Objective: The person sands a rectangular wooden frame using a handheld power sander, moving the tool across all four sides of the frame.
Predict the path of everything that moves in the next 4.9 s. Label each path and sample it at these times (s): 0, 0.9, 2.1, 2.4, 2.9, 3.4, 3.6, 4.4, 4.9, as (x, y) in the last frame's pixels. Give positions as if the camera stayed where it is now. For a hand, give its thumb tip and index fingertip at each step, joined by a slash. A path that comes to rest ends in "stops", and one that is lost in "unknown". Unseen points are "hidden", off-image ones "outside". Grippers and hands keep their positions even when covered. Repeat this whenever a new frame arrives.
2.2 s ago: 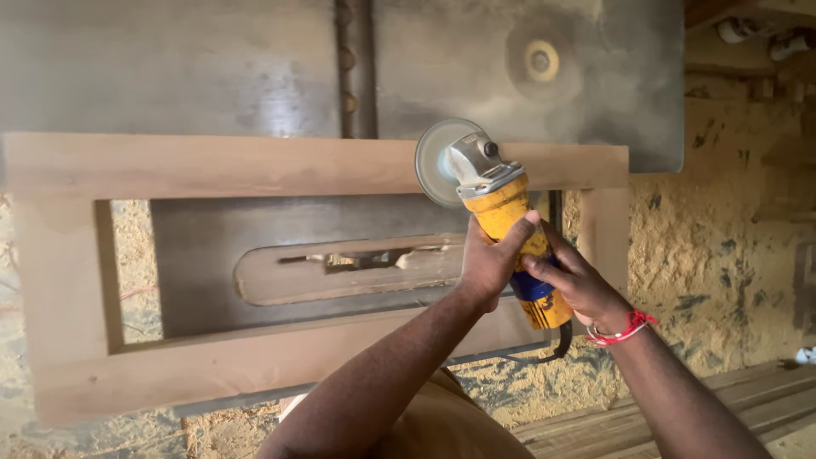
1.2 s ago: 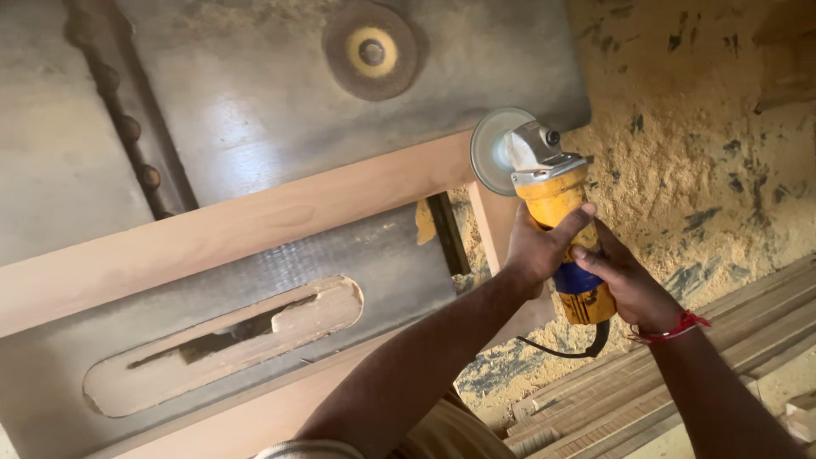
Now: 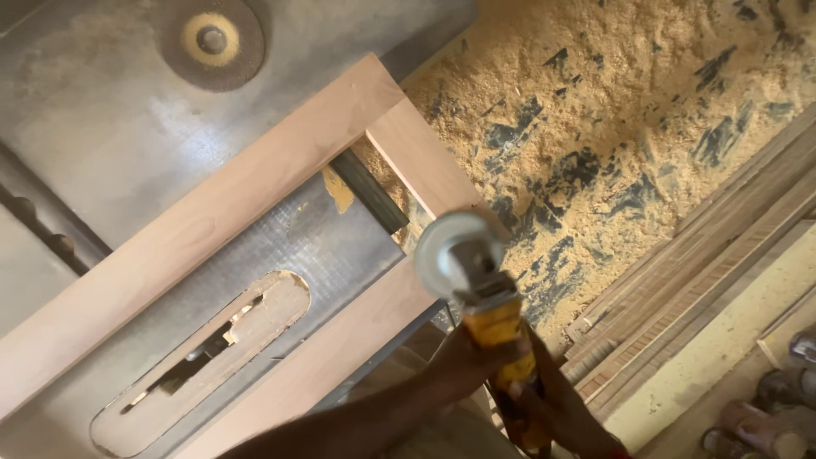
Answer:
yellow handheld power sander: (495, 329) (486, 334) (290, 204) (197, 257) (20, 386) outside outside outside (315, 423)
left hand: (526, 345)/(521, 331) (518, 350)/(513, 344) (295, 209)/(311, 202) (184, 271)/(222, 253) outside/(42, 371) outside/(30, 440) outside/(72, 458) outside outside/(330, 423)
right hand: (516, 383)/(523, 327) (510, 394)/(516, 336) (317, 256)/(322, 187) (240, 299)/(229, 233) (90, 394)/(43, 344) outside/(27, 424) outside/(78, 440) outside/(234, 450) (373, 458)/(345, 384)

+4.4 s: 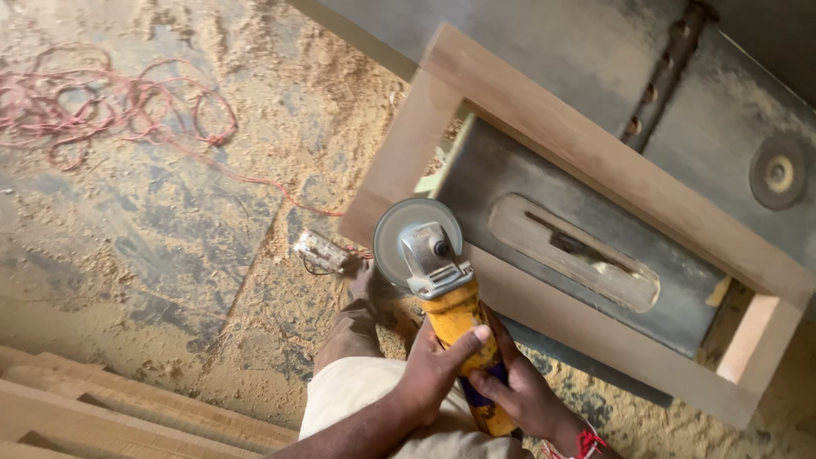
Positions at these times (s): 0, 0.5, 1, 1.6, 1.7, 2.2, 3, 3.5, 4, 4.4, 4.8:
yellow handheld power sander: (455, 314) (547, 368) (622, 434) outside outside (768, 375) (654, 247) (525, 149) (582, 201) (652, 259) (725, 320)
left hand: (480, 332)/(475, 311) (585, 403)/(572, 384) outside/(639, 452) outside outside (802, 397)/(759, 391) (687, 261)/(669, 266) (545, 154)/(544, 160) (608, 213)/(604, 215) (681, 281)/(658, 272) (762, 349)/(736, 337)
right hand: (471, 373)/(482, 307) (557, 433)/(566, 372) outside/(627, 441) outside outside (765, 409)/(759, 380) (651, 288)/(654, 252) (532, 193)/(533, 156) (588, 250)/(590, 212) (659, 309)/(655, 270) (728, 371)/(723, 335)

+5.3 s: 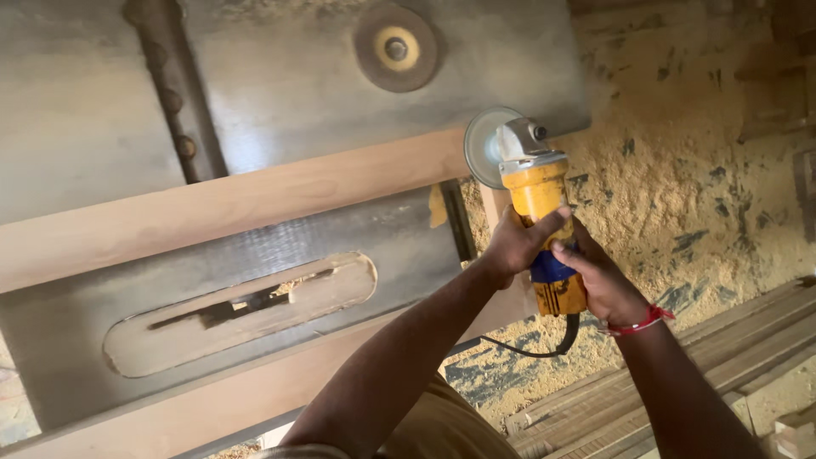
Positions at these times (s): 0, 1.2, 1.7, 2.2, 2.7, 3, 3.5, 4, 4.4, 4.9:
yellow handheld power sander: (538, 201) (445, 215) (249, 260) (11, 326) (75, 451) outside (164, 288) (317, 243) (448, 210) (494, 180)
left hand: (565, 214)/(556, 219) (462, 223)/(454, 220) (252, 271)/(271, 257) outside/(36, 309) outside/(106, 417) outside/(29, 327) (160, 298)/(188, 274) (327, 254)/(337, 239) (467, 220)/(474, 218) (77, 299)/outside
right hand: (556, 247)/(551, 213) (459, 270)/(466, 214) (279, 312)/(282, 248) (73, 364)/(65, 293) outside/(106, 404) (60, 386)/(58, 313) (198, 334)/(208, 264) (347, 293)/(352, 233) (476, 258)/(472, 210) (494, 234)/(498, 190)

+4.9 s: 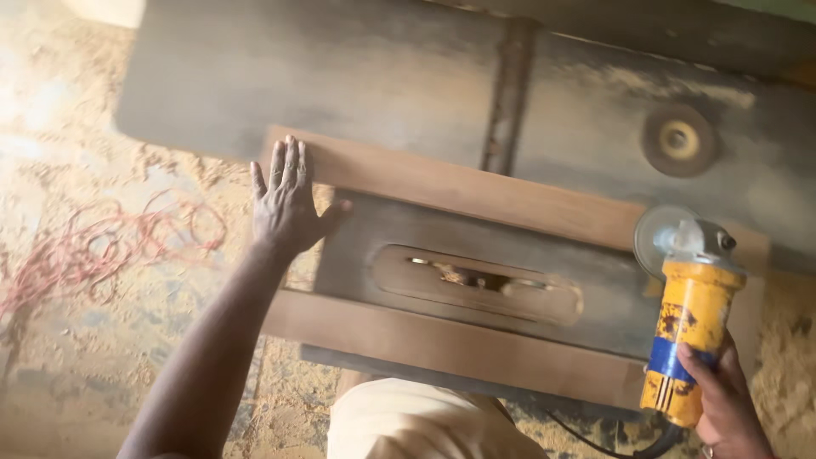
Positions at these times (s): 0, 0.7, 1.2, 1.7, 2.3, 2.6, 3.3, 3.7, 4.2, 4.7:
yellow handheld power sander: (696, 306) (382, 206) (348, 303) (338, 297) (393, 228) (340, 214) (342, 357) (377, 392) (483, 427) (600, 455)
left hand: (360, 212)/(317, 143) (312, 365)/(272, 288) (337, 322)/(361, 315) (333, 308)/(350, 293) (390, 228)/(397, 232) (339, 217)/(350, 215) (342, 373)/(348, 346) (386, 415)/(392, 383) outside/(496, 423) outside
right hand: (678, 349)/(689, 316) (381, 249)/(399, 208) (374, 354)/(383, 291) (362, 348)/(372, 285) (406, 278)/(418, 225) (370, 267)/(378, 212) (367, 414)/(378, 340) (398, 456)/(409, 373) outside/(512, 414) outside

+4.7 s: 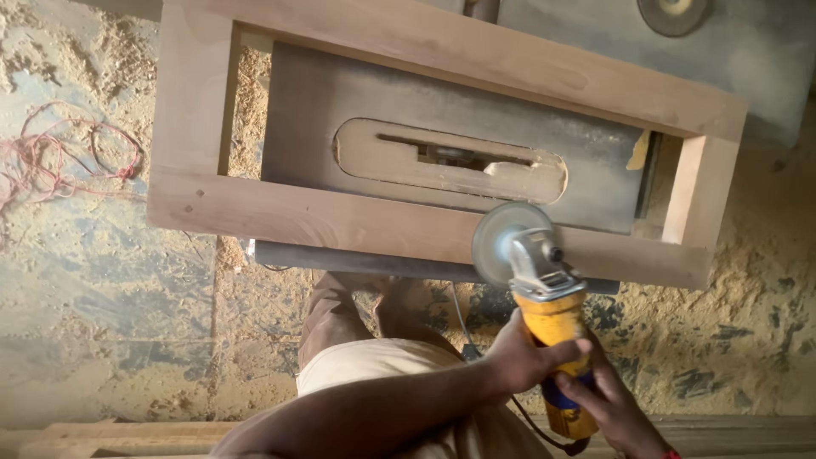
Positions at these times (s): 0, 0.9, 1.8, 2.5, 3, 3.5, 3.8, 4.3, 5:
yellow handheld power sander: (552, 321) (301, 265) (246, 67) (404, 106) (487, 134) (559, 166) (606, 193) (671, 237) (632, 330)
left hand: (584, 349)/(564, 323) (301, 277)/(315, 256) (248, 53)/(267, 58) (423, 104)/(417, 108) (516, 135)/(496, 136) (596, 172)/(567, 167) (648, 200)/(612, 192) (718, 247)/(673, 233) (676, 352)/(651, 330)
right hand: (563, 378)/(572, 331) (337, 318)/(340, 250) (266, 117)/(285, 80) (415, 160)/(423, 126) (497, 186)/(500, 153) (568, 217)/(568, 184) (610, 243)/(611, 212) (668, 279)/(665, 252) (620, 373)/(620, 347)

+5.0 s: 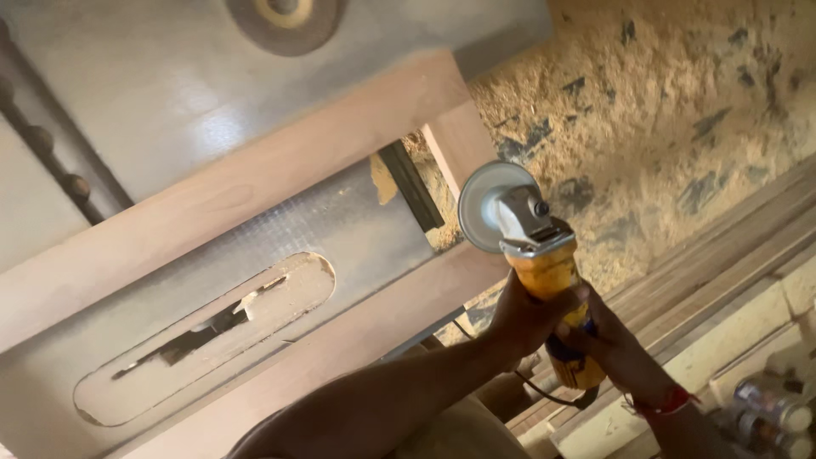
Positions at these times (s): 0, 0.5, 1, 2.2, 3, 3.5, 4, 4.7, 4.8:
yellow handheld power sander: (548, 274) (506, 364) (490, 352) (387, 389) outside (247, 458) (460, 376) (602, 302) (606, 294)
left hand: (583, 293)/(562, 267) (538, 386)/(535, 375) (525, 374)/(514, 360) (403, 421)/(402, 390) outside outside/(280, 441) (478, 415)/(479, 388) (645, 329)/(614, 292) (646, 323)/(613, 288)
right hand: (561, 325)/(561, 281) (514, 420)/(525, 366) (504, 411)/(513, 356) (407, 450)/(424, 377) outside outside/(271, 425) (492, 425)/(492, 353) (618, 356)/(613, 313) (621, 351)/(615, 309)

